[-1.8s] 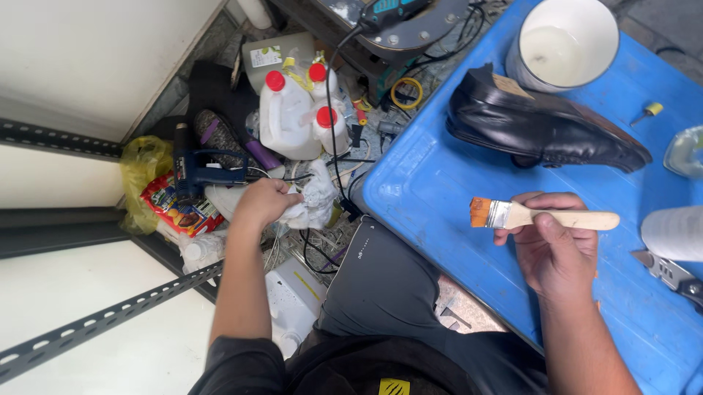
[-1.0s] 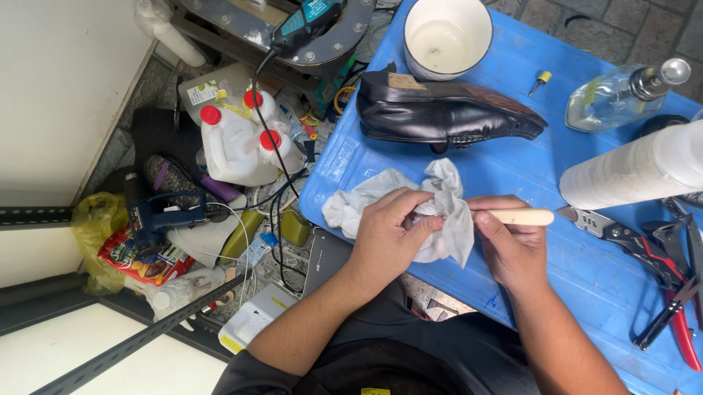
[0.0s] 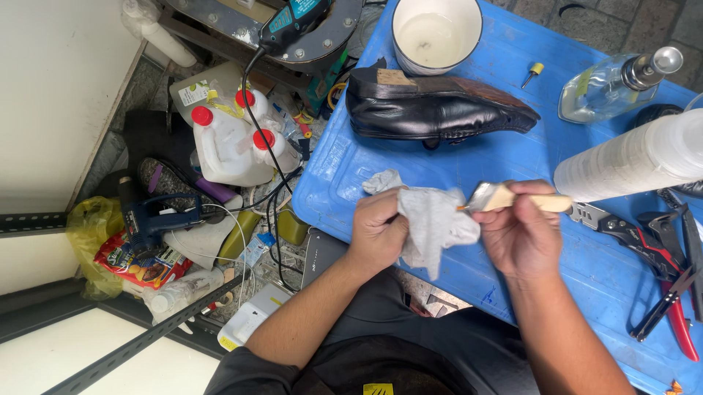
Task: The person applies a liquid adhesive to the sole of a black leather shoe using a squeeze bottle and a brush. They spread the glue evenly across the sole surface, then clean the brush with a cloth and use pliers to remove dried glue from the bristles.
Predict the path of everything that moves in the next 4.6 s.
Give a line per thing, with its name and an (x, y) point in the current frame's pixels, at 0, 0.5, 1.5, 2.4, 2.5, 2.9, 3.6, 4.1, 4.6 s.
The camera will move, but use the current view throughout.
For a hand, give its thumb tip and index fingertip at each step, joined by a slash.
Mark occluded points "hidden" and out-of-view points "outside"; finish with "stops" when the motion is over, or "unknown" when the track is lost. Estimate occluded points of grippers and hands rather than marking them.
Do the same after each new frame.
wooden-handled flat brush: (514, 200) (543, 218) (564, 224) (515, 264) (520, 258) (512, 274) (554, 234) stops
white cloth rag: (431, 223) (441, 224) (415, 212) (443, 232) (446, 232) (440, 235) (326, 216) (390, 304) (390, 304)
orange glue-caked bristle clump: (461, 208) (442, 213) (500, 209) hidden hidden hidden (493, 218) (505, 208) (506, 205)
left hand: (419, 210)/(426, 205) (418, 220)/(442, 196) (389, 216)/(400, 196) (434, 235)/(454, 214) (434, 238)/(454, 215) (430, 238)/(458, 215) (297, 236)/(322, 206) (502, 216)/(486, 190) (491, 210)/(470, 192)
right hand: (528, 202)/(519, 193) (535, 219)/(522, 222) (514, 219)/(520, 212) (456, 242)/(462, 221) (461, 237)/(469, 218) (457, 243)/(457, 230) (501, 217)/(503, 207) (501, 211)/(506, 202) (491, 213)/(512, 194)

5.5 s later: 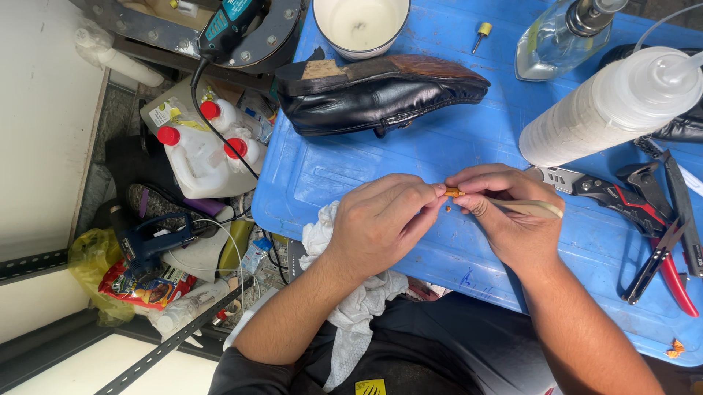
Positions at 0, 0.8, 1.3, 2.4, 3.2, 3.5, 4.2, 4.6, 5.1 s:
left hand: (442, 202)/(434, 194) (441, 198)/(434, 188) (442, 211)/(440, 196) (440, 196)/(438, 186) (445, 205)/(442, 188) (445, 207)/(438, 195) (444, 200)/(445, 173) (442, 196)/(441, 177) (447, 219)/(445, 192)
right hand: (456, 195)/(464, 188) (456, 195)/(462, 181) (457, 205)/(462, 192) (468, 200)/(472, 183) (461, 202)/(466, 189) (454, 203)/(459, 191) (464, 193)/(461, 184) (459, 200)/(457, 183) (465, 206)/(464, 190)

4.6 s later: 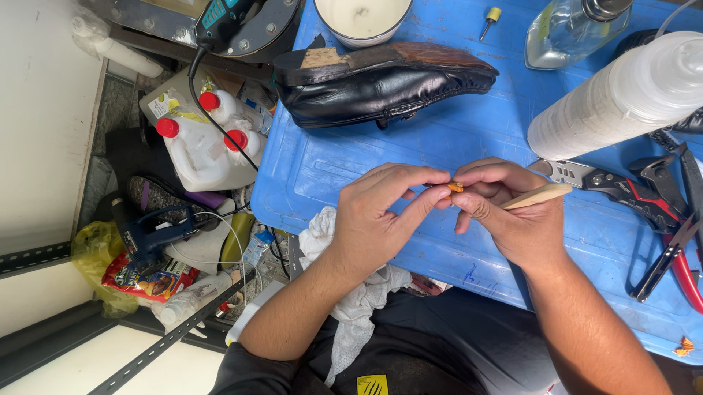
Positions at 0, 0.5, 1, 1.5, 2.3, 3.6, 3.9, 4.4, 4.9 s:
wooden-handled flat brush: (522, 200) (522, 208) (519, 211) (518, 213) (526, 211) (540, 191) (539, 191) (531, 207) (527, 215)
orange glue-caked bristle clump: (455, 188) (457, 197) (454, 197) (455, 194) (459, 193) (471, 196) (469, 196) (464, 194) (457, 203)
left hand: (445, 194)/(444, 174) (450, 218)/(448, 191) (443, 204)/(439, 177) (443, 197)/(440, 177) (442, 200)/(449, 177) (452, 216)/(451, 190) (459, 224)/(457, 201) (455, 209)/(452, 186) (448, 213)/(447, 178)
right hand: (463, 197)/(461, 180) (469, 204)/(468, 187) (459, 203)/(461, 189) (457, 203)/(458, 189) (459, 200)/(467, 184) (484, 193)/(485, 182) (481, 195)/(482, 185) (472, 207)/(471, 186) (472, 201)/(472, 188)

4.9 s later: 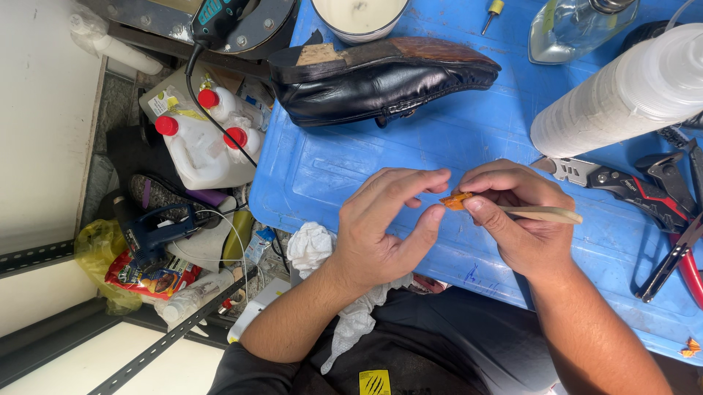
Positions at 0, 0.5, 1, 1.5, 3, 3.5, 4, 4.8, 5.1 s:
wooden-handled flat brush: (527, 213) (530, 203) (540, 178) (534, 175) (517, 166) (522, 163) (519, 165) (515, 161) (516, 160)
orange glue-caked bristle clump: (456, 201) (460, 191) (450, 187) (445, 193) (445, 184) stops
left hand: (445, 212)/(444, 176) (449, 196)/(440, 165) (437, 188)/(423, 159) (433, 201)/(416, 175) (445, 192)/(430, 174) (439, 189)/(436, 166) (434, 189)/(437, 169) (437, 188)/(434, 169) (439, 185)/(423, 158)
right hand: (470, 199)/(471, 185) (481, 184)/(468, 178) (548, 170)/(513, 155) (511, 193)/(509, 178) (489, 183)/(484, 179) (488, 179)/(488, 164) (478, 181)/(476, 170) (479, 179)/(473, 162) (480, 178)/(474, 160)

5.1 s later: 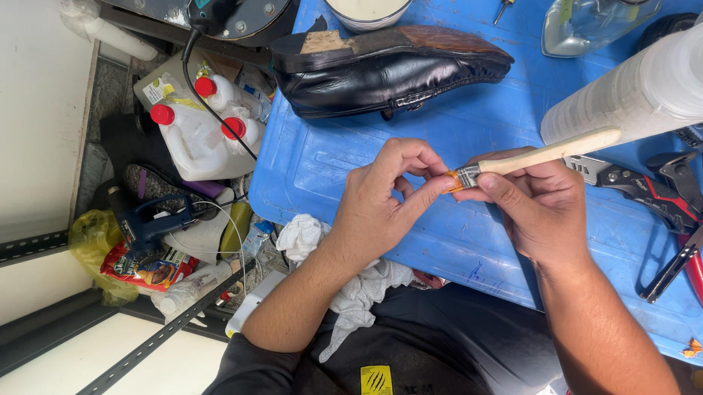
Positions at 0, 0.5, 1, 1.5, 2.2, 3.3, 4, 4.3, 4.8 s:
wooden-handled flat brush: (527, 159) (533, 153) (531, 157) (528, 160) (519, 164) (511, 170) (498, 164) (494, 165) (501, 164)
orange glue-caked bristle clump: (451, 181) (456, 174) (449, 178) (446, 171) (436, 163) (438, 168) (440, 179) (445, 184) (446, 183)
left hand: (448, 184)/(432, 155) (442, 183)/(440, 156) (448, 187)/(452, 172) (453, 180)/(450, 166) (432, 165)/(430, 146) (435, 174)/(425, 166) (437, 190)/(428, 182) (440, 196)/(435, 189) (439, 196)/(437, 188)
right hand: (489, 177)/(484, 158) (499, 170)/(493, 156) (494, 177)/(488, 160) (490, 176)/(485, 159) (482, 171)/(484, 171) (478, 175)/(482, 172) (492, 168)/(471, 155) (504, 163)/(477, 170) (494, 162)/(476, 173)

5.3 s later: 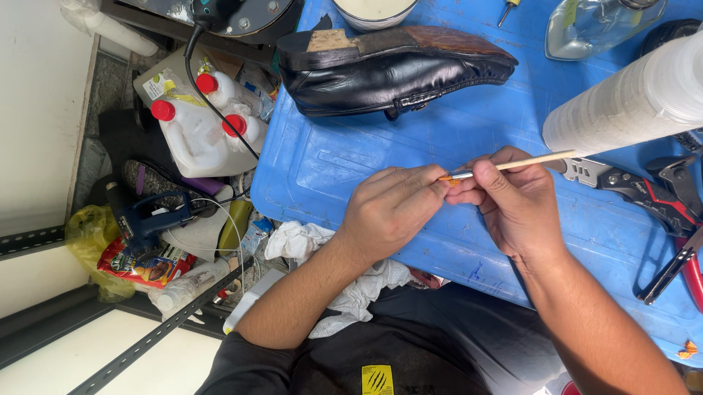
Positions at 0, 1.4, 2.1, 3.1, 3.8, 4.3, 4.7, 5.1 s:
wooden-handled flat brush: (507, 166) (505, 163) (507, 160) (429, 145) (427, 145) (428, 151) (430, 151) (429, 145)
orange glue-caked bristle clump: (447, 180) (441, 185) (448, 203) (503, 170) (507, 163) (498, 170) (490, 178) (481, 176)
left hand: (441, 194)/(442, 182) (436, 183)/(434, 169) (422, 180)/(415, 157) (448, 158)/(448, 139) (448, 159)/(447, 144) (451, 164)/(449, 150) (454, 170)/(452, 154) (450, 161)/(446, 145)
right hand: (486, 163)/(479, 175) (461, 182)/(472, 175) (462, 198)/(475, 168) (497, 183)/(514, 148) (502, 171)/(509, 149) (495, 173)/(494, 162) (482, 186)/(483, 176) (492, 174)/(490, 165)

